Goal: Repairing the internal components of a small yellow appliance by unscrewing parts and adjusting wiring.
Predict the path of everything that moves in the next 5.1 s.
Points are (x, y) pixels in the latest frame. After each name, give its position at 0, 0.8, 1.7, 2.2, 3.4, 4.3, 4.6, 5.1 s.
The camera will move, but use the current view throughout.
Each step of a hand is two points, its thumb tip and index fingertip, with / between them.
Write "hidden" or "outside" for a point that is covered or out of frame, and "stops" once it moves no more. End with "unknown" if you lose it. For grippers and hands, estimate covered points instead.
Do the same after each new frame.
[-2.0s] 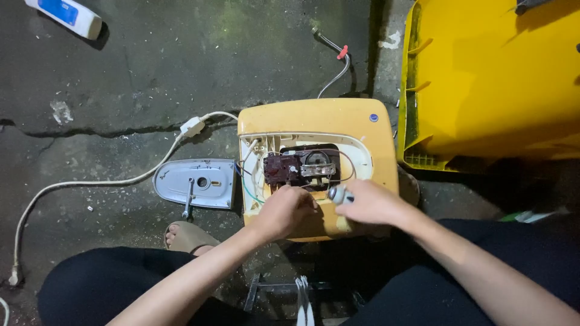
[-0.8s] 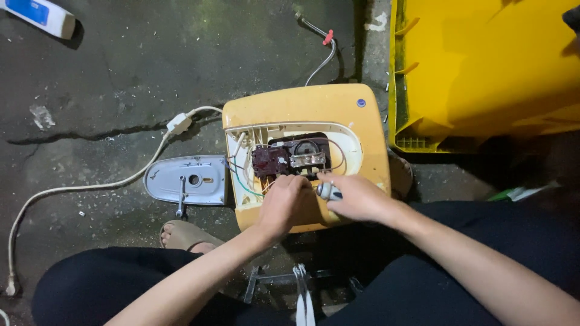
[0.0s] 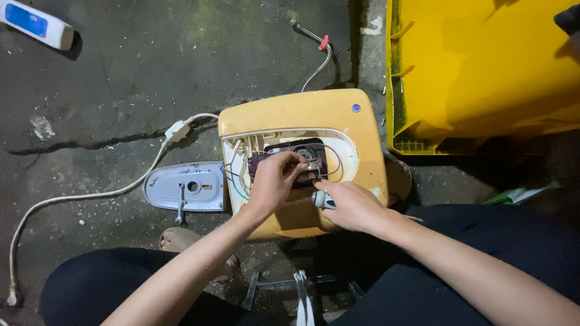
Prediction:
grey-handled screwdriver: (323, 198) (320, 198) (322, 188) (323, 188) (335, 160) (333, 163) (332, 166) (331, 170)
left hand: (304, 166)/(303, 164) (316, 164)/(317, 161) (316, 160)/(313, 161) (317, 162)/(315, 161) (317, 171)/(317, 166) (314, 175)/(314, 171) (318, 179)/(314, 172) (320, 182)/(315, 173)
right hand: (329, 210)/(318, 184) (329, 208)/(322, 191) (323, 204)/(320, 185) (322, 204)/(320, 187) (332, 177)/(328, 166) (332, 182)/(332, 166) (331, 184)/(334, 160) (337, 188)/(322, 160)

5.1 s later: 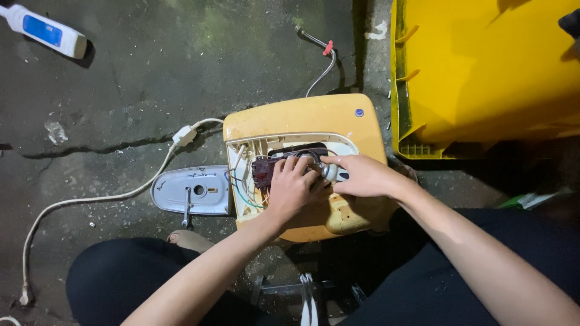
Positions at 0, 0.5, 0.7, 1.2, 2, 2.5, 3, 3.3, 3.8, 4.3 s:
grey-handled screwdriver: (333, 172) (337, 182) (336, 182) (337, 179) (339, 183) (358, 132) (347, 138) (343, 142) stops
right hand: (338, 189)/(324, 162) (352, 189)/(325, 168) (351, 190)/(321, 169) (349, 191)/(323, 170) (354, 189)/(319, 169) (338, 120)/(342, 130) (341, 113)/(345, 125) (336, 114)/(339, 127) stops

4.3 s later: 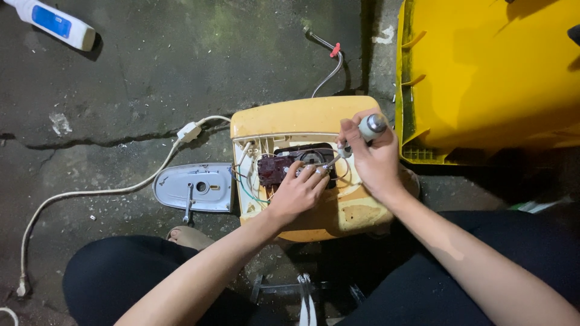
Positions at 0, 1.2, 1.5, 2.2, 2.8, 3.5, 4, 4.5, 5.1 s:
grey-handled screwdriver: (352, 145) (333, 147) (337, 146) (336, 148) (344, 147) (338, 145) (341, 155) (336, 147) (343, 141)
left hand: (324, 179)/(327, 177) (325, 177)/(325, 173) (323, 180)/(324, 174) (324, 183)/(325, 175) (322, 183)/(319, 183) stops
right hand: (344, 116)/(347, 127) (333, 134)/(317, 126) (323, 143)/(315, 128) (333, 145)/(320, 131) (351, 152)/(338, 131) (333, 150)/(330, 128) (348, 166)/(337, 144) (327, 149)/(332, 127) (342, 144)/(343, 119)

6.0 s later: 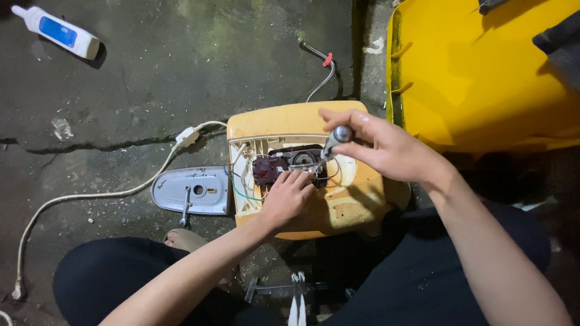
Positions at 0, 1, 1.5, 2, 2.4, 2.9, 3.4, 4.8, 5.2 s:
grey-handled screwdriver: (332, 145) (325, 141) (324, 139) (323, 140) (322, 140) (326, 142) (332, 146) (319, 150) (328, 156)
left hand: (310, 189)/(308, 189) (312, 193)/(308, 189) (320, 198)/(314, 194) (327, 190)/(319, 197) (320, 192)/(310, 197) (333, 162)/(325, 131) (331, 161)/(332, 133) (333, 161)/(326, 141) (332, 170)/(329, 142)
right hand: (340, 151)/(324, 127) (310, 139)/(331, 119) (311, 140)/(327, 118) (309, 143)/(324, 123) (308, 144)/(322, 121) (316, 148)/(329, 130) (328, 170)/(325, 171) (325, 167)/(325, 168) (326, 167)/(324, 159)

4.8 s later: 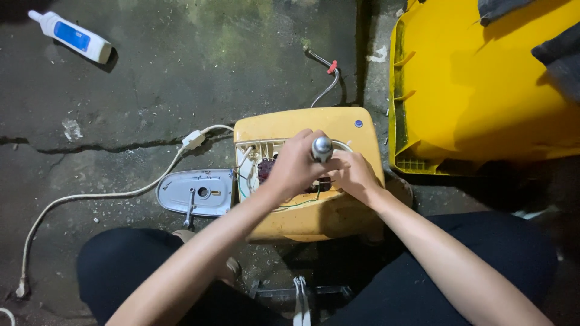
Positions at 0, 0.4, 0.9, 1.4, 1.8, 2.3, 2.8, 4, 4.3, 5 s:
grey-handled screwdriver: (322, 153) (330, 159) (331, 153) (327, 151) (317, 144) (285, 126) (282, 141) (301, 162) (303, 163) (314, 163)
left hand: (335, 163)/(328, 144) (334, 172)/(331, 145) (340, 169)/(347, 134) (340, 169)/(341, 132) (327, 158)/(327, 125) (292, 128)/(277, 104) (272, 150)/(257, 141) (299, 183)/(297, 161) (299, 186)/(297, 163) (303, 189)/(305, 166)
right hand: (326, 170)/(327, 171) (328, 170)/(326, 162) (320, 165)/(317, 161) (328, 161)/(320, 153) (324, 168)/(324, 169) (331, 152)/(325, 147) (343, 114)/(341, 107) (344, 116)/(338, 105) (346, 119)/(341, 109) (354, 124)/(348, 114)

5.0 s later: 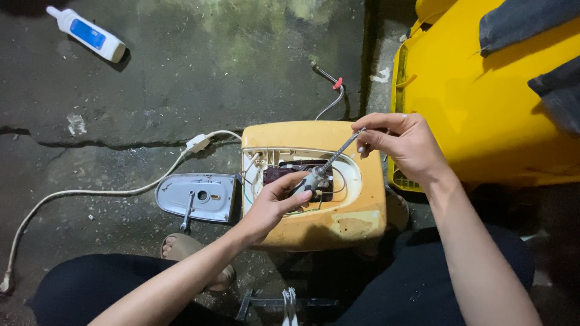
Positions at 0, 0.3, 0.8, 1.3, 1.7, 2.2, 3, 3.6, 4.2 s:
grey-handled screwdriver: (322, 170) (324, 169) (324, 169) (324, 169) (326, 167) (327, 178) (328, 198) (330, 203) (327, 215)
small metal screw: (362, 129) (361, 125) (357, 123) (353, 120) (354, 117) (338, 127) (304, 168) (305, 176) hidden
left hand: (309, 194)/(312, 173) (313, 194)/(317, 173) (315, 194)/(317, 173) (313, 195)/(314, 175) (316, 194)/(317, 174) (327, 199)/(329, 183) (308, 179)/(310, 161) (302, 180)/(306, 170) (296, 190)/(299, 183)
right hand: (363, 136)/(358, 126) (359, 132)/(354, 119) (355, 129)/(350, 118) (352, 127)/(346, 114) (351, 127)/(345, 112) (336, 135)/(332, 128) (311, 175)/(305, 171) (309, 185)/(301, 181) (305, 190)/(297, 187)

